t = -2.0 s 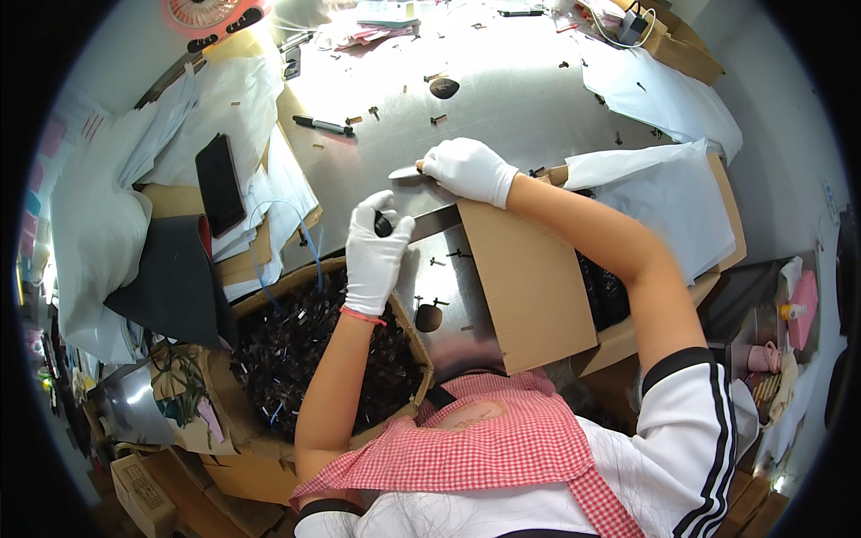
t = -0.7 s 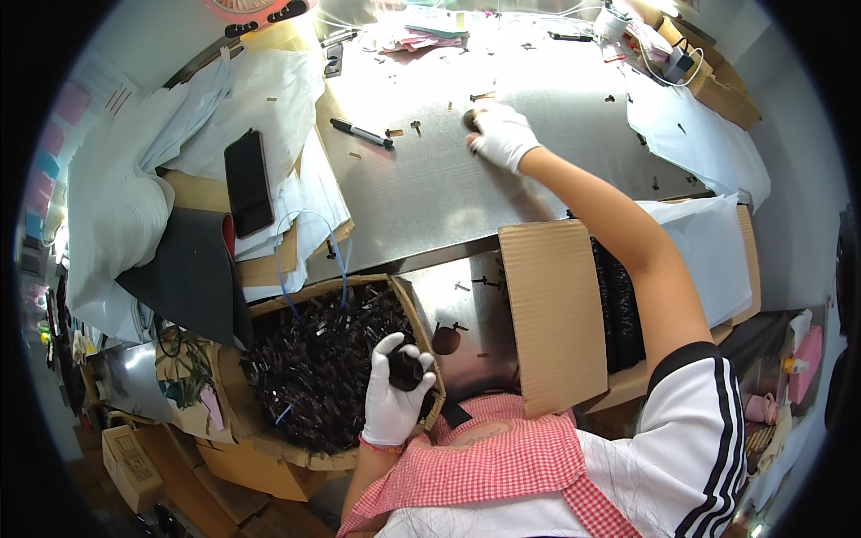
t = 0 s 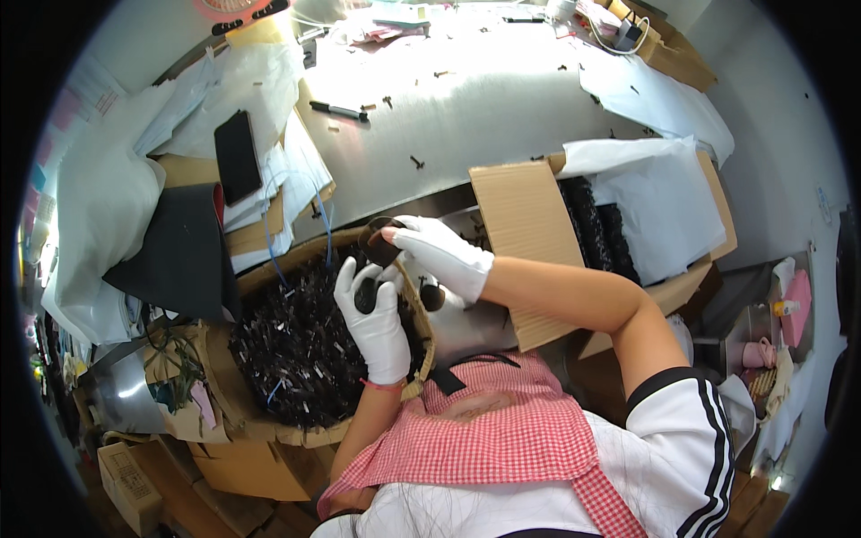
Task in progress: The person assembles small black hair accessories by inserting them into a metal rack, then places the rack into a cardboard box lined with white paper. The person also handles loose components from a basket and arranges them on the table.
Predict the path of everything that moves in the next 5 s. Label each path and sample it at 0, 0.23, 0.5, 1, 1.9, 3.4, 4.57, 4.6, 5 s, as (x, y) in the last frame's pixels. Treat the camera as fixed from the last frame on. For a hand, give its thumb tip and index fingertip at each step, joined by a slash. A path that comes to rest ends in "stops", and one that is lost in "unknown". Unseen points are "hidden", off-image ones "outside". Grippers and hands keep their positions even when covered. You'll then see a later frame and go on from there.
small stack of dark lenses: (367, 295) (388, 319) (389, 344) (377, 362) (371, 385) hidden hidden hidden hidden
dark oval lens: (382, 242) (394, 312) hidden hidden hidden hidden hidden hidden hidden
dark oval lens: (432, 297) (432, 297) (432, 297) (439, 279) hidden hidden hidden hidden hidden
left hand: (387, 281)/(350, 260) (417, 313)/(380, 285) (369, 327)/(381, 314) (344, 343)/(379, 329) (358, 357)/(375, 348) (591, 195)/(584, 195) outside outside outside
right hand: (388, 237)/(382, 244) (408, 315)/(392, 323) (424, 344)/(424, 363) (434, 296)/(454, 267) (367, 363)/(370, 357) (645, 327)/(639, 312) outside outside outside

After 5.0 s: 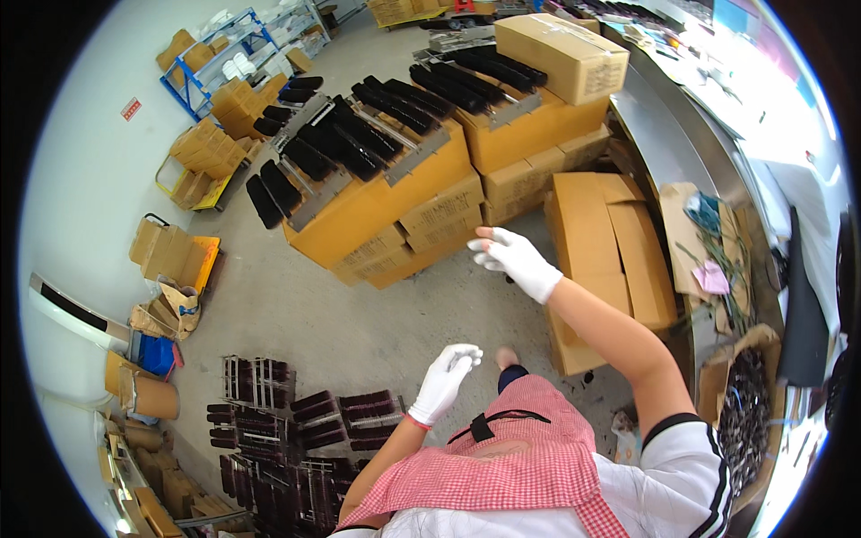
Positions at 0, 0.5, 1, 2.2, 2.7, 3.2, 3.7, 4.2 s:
metal rack of dark lenses: (377, 128) (379, 132) (381, 136) (581, 453) (630, 506) outside hidden hidden
metal rack of dark lenses: (296, 178) (296, 178) (291, 180) (363, 195) (603, 265) (621, 298) (653, 323) (653, 323)
left hand: (467, 360)/(475, 349) (379, 329)/(384, 323) (311, 202)/(335, 218) (359, 242)/(378, 242) (561, 306)/(572, 312) (615, 339)/(613, 340) (725, 485)/(739, 487) unknown
right hand: (484, 243)/(478, 232) (409, 165)/(424, 172) (427, 180)/(426, 189) (567, 516)/(568, 506) outside outside unknown

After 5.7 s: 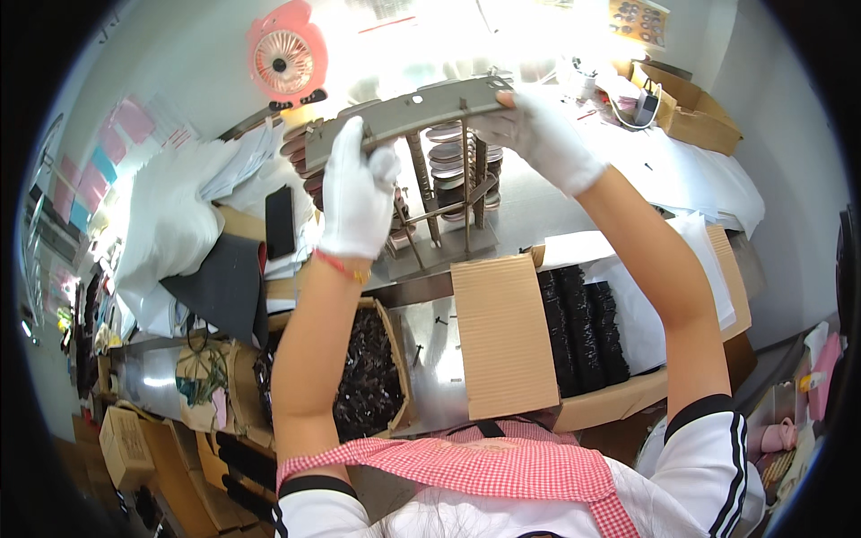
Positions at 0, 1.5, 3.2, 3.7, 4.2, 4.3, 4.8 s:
metal rack of dark lenses: (414, 161) (476, 173) stops
thick stack of dark lenses: hidden (548, 193) (545, 223) (526, 220) (520, 216) (534, 219) (527, 221)
left hand: (359, 124)/(370, 126) (521, 253)/(521, 218) (521, 186)/(543, 189) (536, 221)/(535, 220) (536, 211)/(534, 210) (525, 191)/(524, 187) (544, 223)/(536, 220)
right hand: (497, 89)/(471, 96) (548, 203)/(539, 178) (547, 217)/(535, 194) (527, 158)/(512, 136) (534, 144)/(521, 124) (536, 169)/(521, 148) (519, 126)/(521, 113)

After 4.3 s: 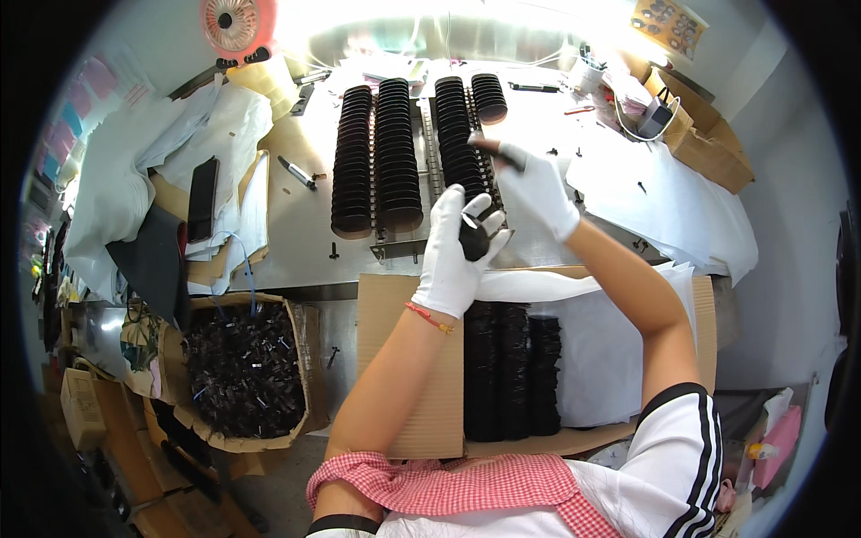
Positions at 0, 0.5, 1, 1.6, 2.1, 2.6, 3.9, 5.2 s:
white liner sheet: (605, 352) (605, 352) (605, 352) (605, 352) (638, 349) (628, 349) (570, 331) (496, 344)
thick stack of dark lenses: (474, 238) (468, 235) (472, 236) (539, 245) (694, 340) (688, 357) (583, 456) hidden
left hand: (467, 202)/(471, 194) (490, 241)/(480, 235) (482, 247)/(480, 240) (515, 210)/(540, 199) (650, 306)/(660, 276) (669, 292)/(691, 269) (564, 371)/(560, 348) (487, 245)/(476, 229)
right hand: (493, 172)/(477, 142) (491, 111)/(500, 94) (481, 123)/(465, 102) (533, 261)/(543, 221) (706, 339)/(694, 322) (695, 360)/(685, 344) (600, 451)/(572, 432) (525, 170)/(522, 158)

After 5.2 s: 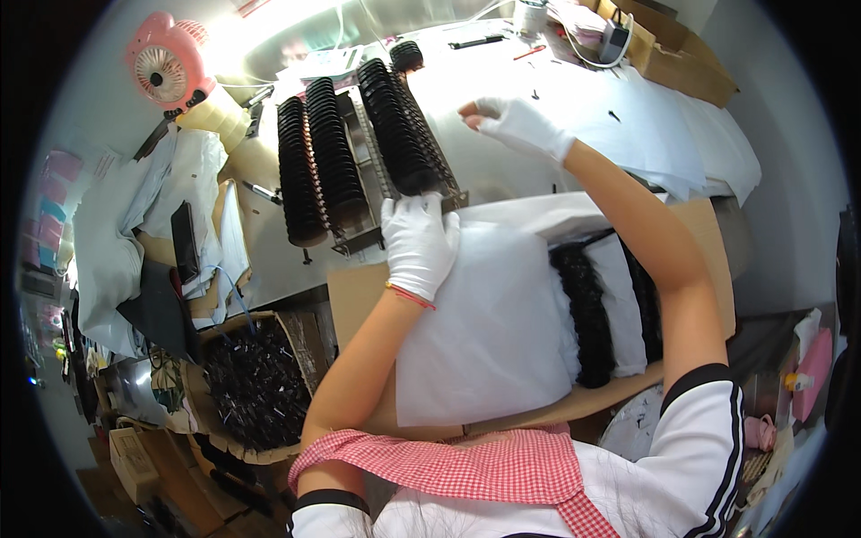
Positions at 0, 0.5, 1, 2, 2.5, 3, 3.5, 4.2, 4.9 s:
white liner sheet: (482, 323) (482, 323) (482, 323) (482, 323) (482, 323) (482, 323) (482, 323) (482, 323) (628, 320)
thin stack of dark lenses: (406, 56) (416, 60) (388, 58) (582, 240) (572, 240) (537, 332) (405, 414) (369, 449) (517, 383)
brown tinted lens: hidden hidden hidden (517, 234) (526, 294) (511, 332) hidden hidden hidden
left hand: (449, 215)/(435, 201) (437, 224)/(441, 213) (437, 224)/(441, 209) (531, 260)/(528, 247) (523, 311)/(525, 303) (513, 336)/(492, 331) (408, 377)/(397, 377) (232, 377)/(272, 345) (634, 279)/(663, 243)
right hand: (470, 128)/(468, 116) (417, 75)/(402, 60) (421, 67)/(408, 54) (581, 236)/(574, 224) (564, 240)/(568, 237) (506, 309)/(510, 313) (425, 345)/(415, 376) (383, 394)/(390, 419) (527, 353)/(517, 344)

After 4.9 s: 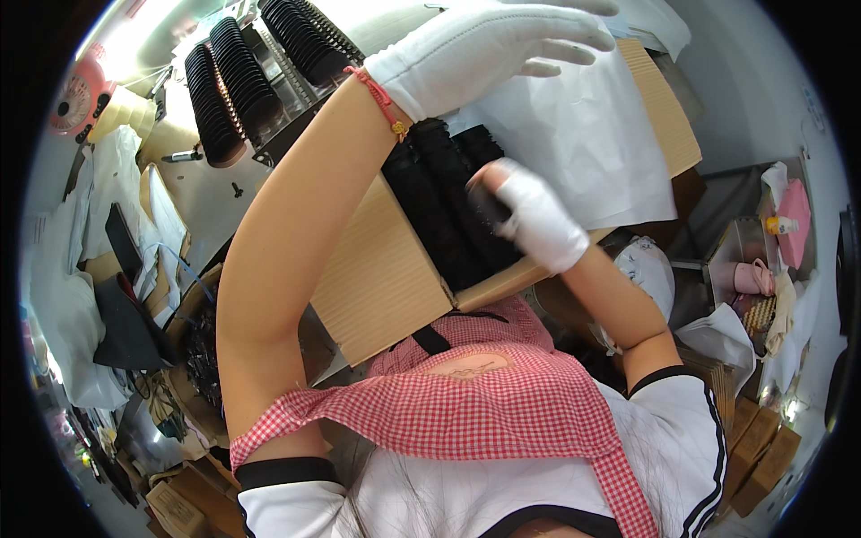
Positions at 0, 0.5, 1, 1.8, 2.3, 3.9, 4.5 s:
white liner sheet: (585, 134) (589, 108) stops
thin stack of dark lenses: (487, 204) (468, 108) hidden hidden hidden hidden hidden
stack of dark lenses: hidden hidden hidden hidden (308, 92) (299, 74) (295, 95)
left hand: (566, 37)/(587, 24) (425, 136)/(440, 116) (325, 71)/(289, 45) (323, 72)/(318, 75) (303, 111)/(296, 111) (284, 43)/(272, 34) (290, 37)/(283, 34)
right hand: (489, 190)/(476, 189) (475, 99)/(474, 99) (416, 126)/(411, 113) (316, 165)/(303, 129) (294, 123)/(290, 67) (290, 89)/(290, 60) (294, 114)/(290, 87)

